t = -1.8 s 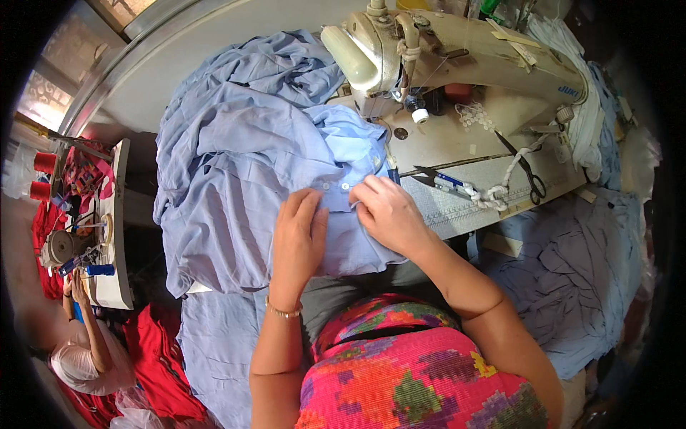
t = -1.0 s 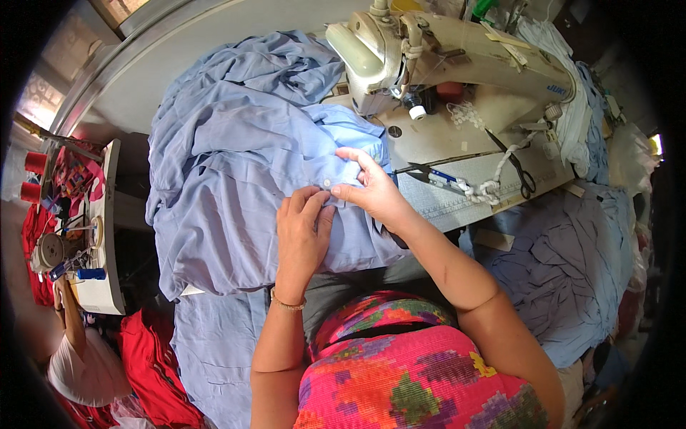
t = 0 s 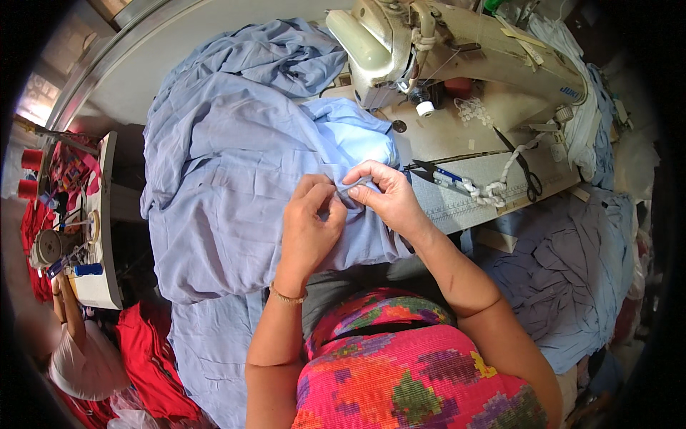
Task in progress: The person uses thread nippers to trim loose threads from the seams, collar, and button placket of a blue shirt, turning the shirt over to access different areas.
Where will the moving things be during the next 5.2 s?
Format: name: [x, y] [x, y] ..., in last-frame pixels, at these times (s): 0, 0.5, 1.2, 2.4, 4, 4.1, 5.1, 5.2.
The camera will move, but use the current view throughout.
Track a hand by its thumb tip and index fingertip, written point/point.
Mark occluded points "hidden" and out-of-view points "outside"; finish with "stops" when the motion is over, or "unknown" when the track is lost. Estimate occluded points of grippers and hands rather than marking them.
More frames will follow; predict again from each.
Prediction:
light blue shirt: [255, 186] [252, 186] [233, 177] [238, 177] [233, 180] stops
blue-handled thread nippers: [442, 174] [442, 174] [440, 176] [363, 186] [350, 185] stops
white braided cord: [502, 182] [502, 182] [502, 182] [481, 174] [478, 178] stops
left hand: [335, 200]/[335, 196] [310, 194]/[317, 193] [338, 183]/[340, 191] stops
right hand: [350, 192]/[345, 181] [321, 182]/[323, 172] [451, 186]/[445, 164] [365, 199]/[363, 176] [362, 194]/[361, 186] stops

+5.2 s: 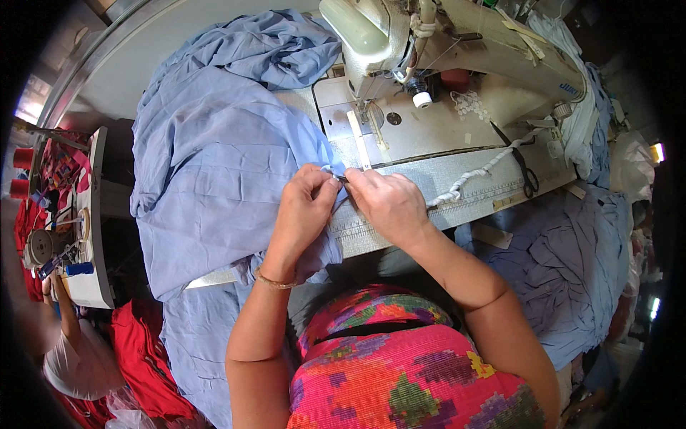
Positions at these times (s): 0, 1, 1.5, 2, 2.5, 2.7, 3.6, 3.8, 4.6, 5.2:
blue-handled thread nippers: [345, 179] [398, 153] [398, 153] [398, 153] [398, 153] [398, 153] [398, 153] [398, 153] [398, 153] [389, 141]
small white button: hidden [341, 175] [468, 104] hidden hidden hidden hidden hidden hidden hidden
left hand: [333, 182]/[334, 187] [335, 177]/[340, 178] [337, 185]/[332, 175] [308, 198]/[307, 198] [308, 186]/[289, 166] [306, 189]/[288, 166] [335, 199]/[329, 192] [333, 202]/[329, 193] [333, 200]/[335, 202] [336, 192]/[338, 188]
right hand: [353, 189]/[352, 177] [347, 180]/[344, 170] [466, 106]/[467, 100] [337, 172]/[331, 151] [351, 178]/[341, 170] [350, 177]/[344, 163] [345, 188]/[340, 175] [343, 190]/[340, 180] [342, 189]/[338, 184] [412, 159]/[396, 138]

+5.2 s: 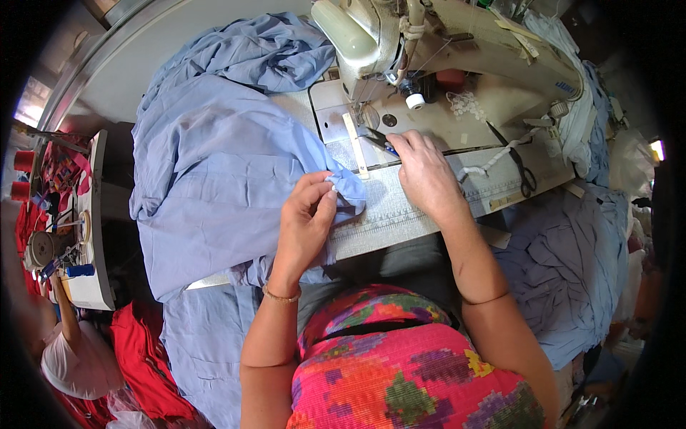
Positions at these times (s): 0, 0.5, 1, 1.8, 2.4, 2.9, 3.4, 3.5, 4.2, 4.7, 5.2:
blue-handled thread nippers: [385, 143] [385, 186] [362, 162] [357, 192] [356, 190] [353, 190] [345, 185] [344, 185] [367, 169] [355, 191] [352, 190]
right hand: [408, 160]/[392, 140] [367, 209]/[368, 183] [343, 184]/[341, 163] [361, 204]/[360, 183] [361, 201]/[358, 182] [359, 201]/[356, 182] [355, 197]/[353, 183] [353, 196]/[354, 184] [347, 183]/[344, 155] [360, 203]/[357, 182] [360, 201]/[357, 183]

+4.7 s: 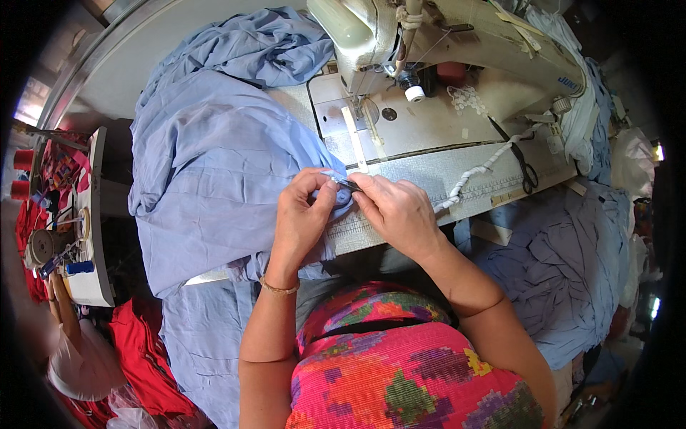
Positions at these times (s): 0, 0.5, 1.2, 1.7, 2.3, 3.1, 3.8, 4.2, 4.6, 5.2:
light blue shirt: [219, 174] [219, 175] [219, 175] [218, 174] [219, 174] [219, 176] [230, 174] [222, 164] [262, 156] [246, 160]
blue-handled thread nippers: [353, 187] [350, 185] [344, 180] [354, 176] [370, 166] [393, 152] stops
left hand: [332, 186]/[333, 185] [333, 186]/[332, 185] [334, 184]/[330, 187] [332, 184]/[331, 186] [335, 181]/[333, 176] [310, 196]/[301, 166] [214, 231]/[190, 211] [115, 127]/[109, 119] [275, 180]/[270, 147] [311, 189]/[320, 181]
right hand: [358, 199]/[356, 178] [358, 197]/[356, 178] [355, 192]/[352, 179] [356, 183]/[357, 169] [351, 175]/[348, 160] [427, 133]/[419, 117] [350, 174]/[326, 149] [355, 196]/[335, 140] [368, 196]/[347, 149] [337, 159]/[316, 132]

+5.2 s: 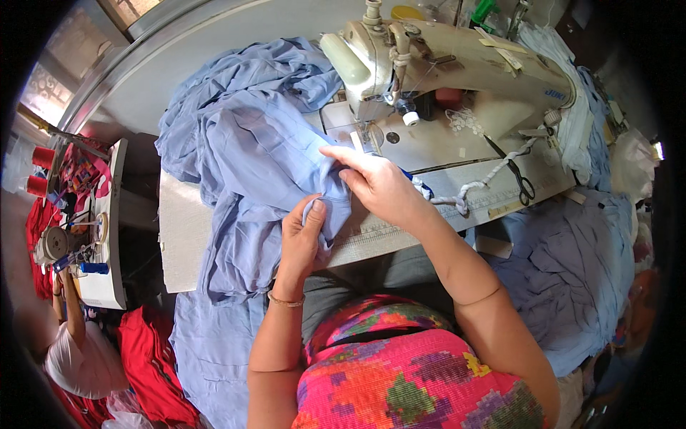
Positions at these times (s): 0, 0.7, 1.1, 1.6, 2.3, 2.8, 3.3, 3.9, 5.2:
right hand: [346, 177]/[328, 153] [342, 207]/[345, 200] [343, 205]/[347, 199] [348, 201]/[349, 199] [343, 207]/[346, 203] [343, 206]/[350, 205] [349, 205]/[350, 199] [342, 206]/[348, 204] [347, 197]/[354, 196]

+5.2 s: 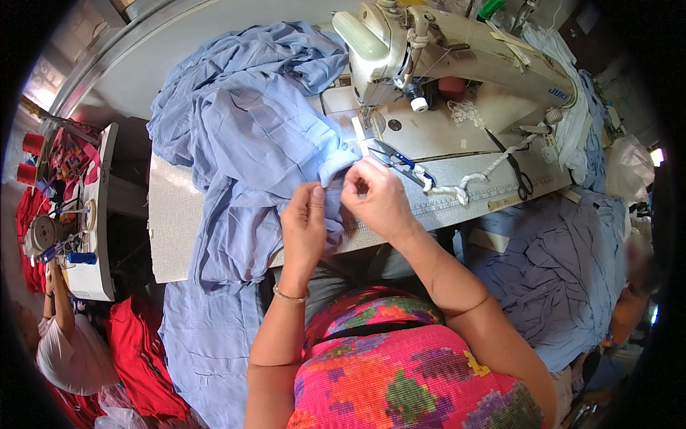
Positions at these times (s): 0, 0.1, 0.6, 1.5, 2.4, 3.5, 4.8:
right hand: [348, 183]/[355, 182] [352, 180]/[355, 178] [333, 190]/[335, 190] [339, 194]/[343, 195] [335, 192]/[333, 185] [336, 194]/[337, 187] [345, 176]/[337, 167]

